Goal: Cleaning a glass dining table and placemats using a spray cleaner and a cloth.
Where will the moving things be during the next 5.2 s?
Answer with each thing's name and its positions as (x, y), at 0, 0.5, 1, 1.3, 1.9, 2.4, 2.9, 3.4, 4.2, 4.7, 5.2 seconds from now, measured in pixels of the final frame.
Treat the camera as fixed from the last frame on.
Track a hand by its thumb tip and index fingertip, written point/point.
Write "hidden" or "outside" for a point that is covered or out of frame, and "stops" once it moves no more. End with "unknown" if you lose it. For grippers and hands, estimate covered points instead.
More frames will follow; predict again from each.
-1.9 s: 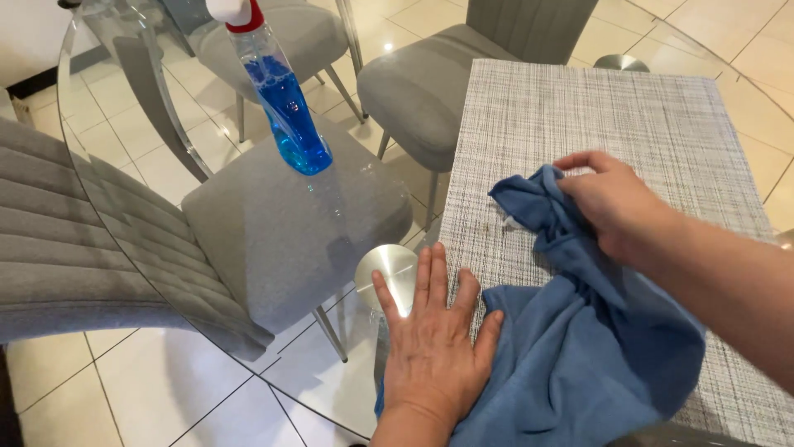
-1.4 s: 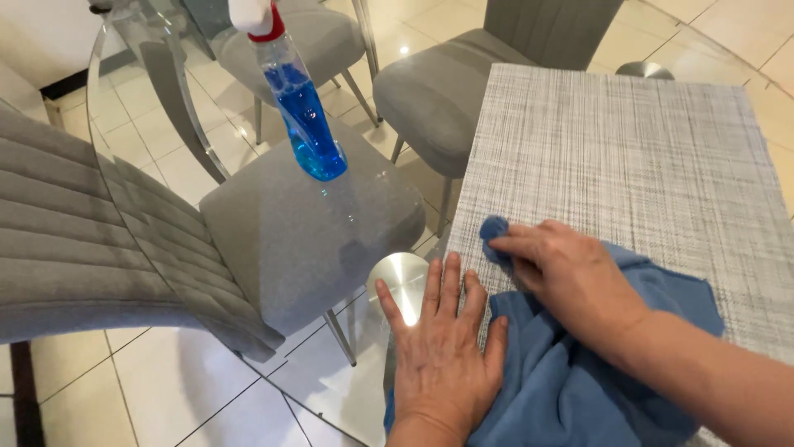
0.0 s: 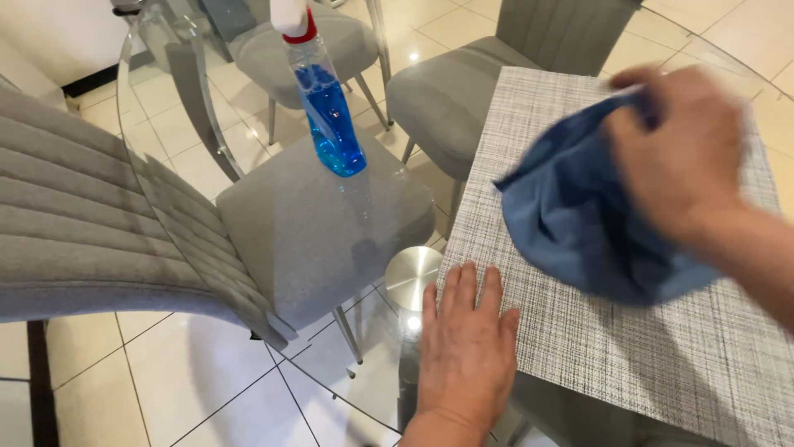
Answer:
blue cleaning cloth: (593, 205) (590, 205) (593, 214) (591, 217) (625, 217) (679, 212) (675, 207) (582, 243) (657, 158) hidden hidden
gray woven placemat: (627, 242) (627, 242) (627, 242) (627, 242) (627, 242) (685, 217) (694, 192) (648, 257) (542, 220) (382, 350) hidden
left hand: (507, 310)/(488, 272) (508, 321)/(486, 263) (506, 327)/(487, 266) (507, 327)/(486, 268) (519, 323)/(501, 263) (489, 291)/(439, 244) (457, 224)/(454, 193) (467, 298)/(450, 263) (351, 275)/(352, 226) outside/(59, 427) outside
right hand: (597, 137)/(594, 118) (509, 244)/(484, 222) (501, 224)/(493, 205) (493, 224)/(488, 211) (542, 201)/(533, 190) (694, 138)/(690, 129) (713, 169)/(712, 153) (500, 281)/(483, 259) (649, 215)/(642, 170) (618, 154)/(610, 160) (353, 294)/(380, 278)

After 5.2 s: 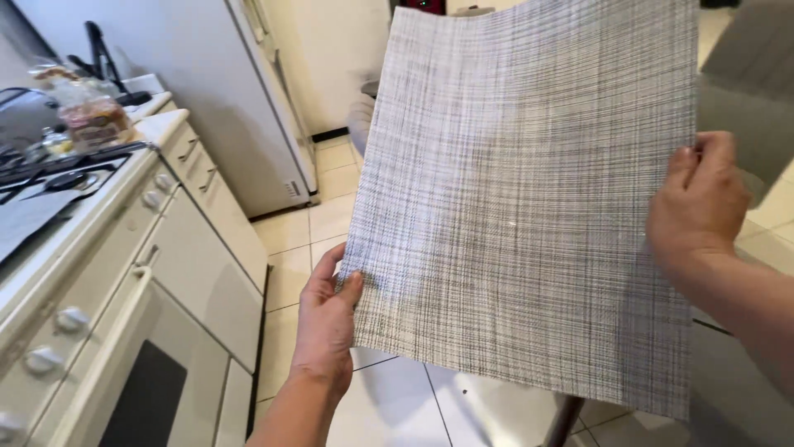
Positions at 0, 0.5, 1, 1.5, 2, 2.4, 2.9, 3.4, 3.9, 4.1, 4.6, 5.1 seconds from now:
gray woven placemat: (521, 199) (304, 206) (20, 232) outside outside outside outside hidden hidden hidden hidden hidden
left hand: (362, 274)/(361, 244) (172, 317)/(165, 286) outside outside outside outside (209, 132)/(218, 120) (441, 160)/(451, 148) (497, 130)/(504, 116) (507, 134)/(512, 119) (518, 153)/(516, 133) (463, 173)/(454, 157)
right hand: (688, 148)/(693, 152) (445, 134)/(454, 138) (170, 149)/(173, 142) (82, 206)/(84, 197) outside outside/(5, 221) (284, 108)/(277, 118) (519, 138)/(508, 150) (543, 125)/(588, 108) (536, 120)/(571, 98) (532, 96)/(544, 78) (523, 80)/(529, 85)

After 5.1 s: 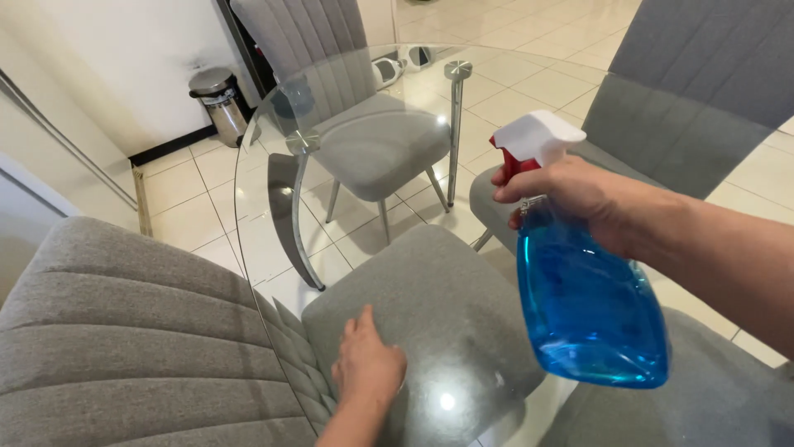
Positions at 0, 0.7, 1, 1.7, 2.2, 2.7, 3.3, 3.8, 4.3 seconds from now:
spray bottle of blue cleaner: (577, 267) (672, 253) (749, 273) outside outside outside outside outside outside
left hand: (394, 347)/(367, 304) (414, 340)/(389, 298) (441, 334)/(419, 292) (479, 357)/(461, 310) (480, 411)/(464, 353) outside/(511, 412) outside outside outside
right hand: (494, 195)/(497, 188) (596, 166)/(602, 168) (658, 184)/(657, 173) outside/(773, 342) outside outside outside outside outside

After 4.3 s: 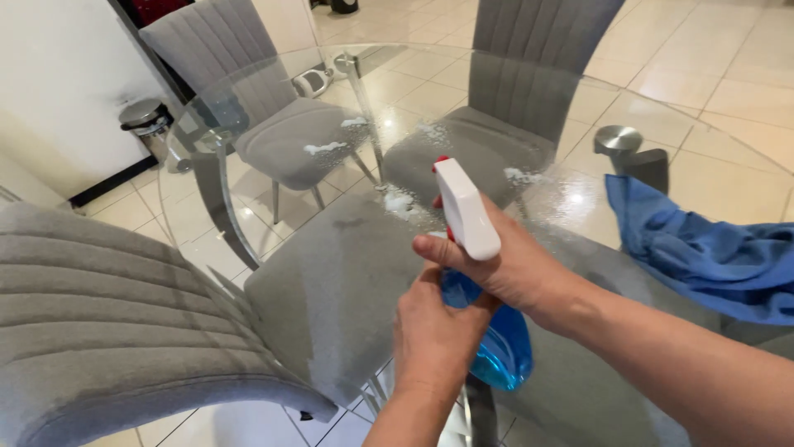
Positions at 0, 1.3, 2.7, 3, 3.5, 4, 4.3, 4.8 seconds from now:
blue cleaning cloth: (707, 255) (756, 246) outside outside outside outside (705, 285) (652, 252)
spray bottle of blue cleaner: (481, 292) (343, 226) stops
left hand: (502, 287)/(456, 265) (457, 300)/(434, 275) (615, 97)/(670, 103) (553, 129)/(621, 123) (524, 171)/(576, 174) (583, 341)/(565, 293) (493, 363)/(489, 335) (488, 340)/(477, 303)
right hand: (416, 244)/(434, 204) (659, 265)/(656, 224) (750, 158)/(669, 120) (723, 198)/(652, 179) (711, 156)/(707, 170) (628, 244)/(607, 236) (590, 339)/(570, 283) (609, 214)/(606, 217)

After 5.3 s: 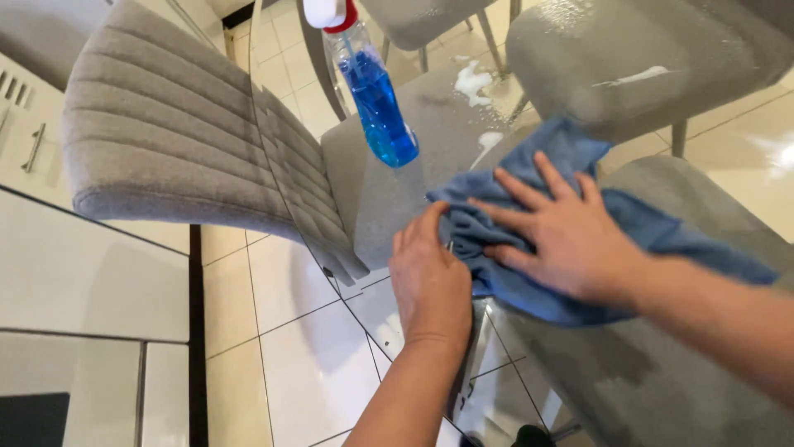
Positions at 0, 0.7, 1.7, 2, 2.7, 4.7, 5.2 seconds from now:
blue cleaning cloth: (571, 230) (708, 268) outside outside outside outside (647, 235)
left hand: (439, 245)/(445, 204) (464, 255)/(468, 208) (663, 374)/(656, 298) (721, 420)/(697, 342) outside (641, 425)/(632, 341) (471, 269)/(443, 227)
right hand: (493, 252)/(474, 196) (639, 261)/(658, 219) outside outside/(727, 392) outside outside (604, 223)/(605, 181)

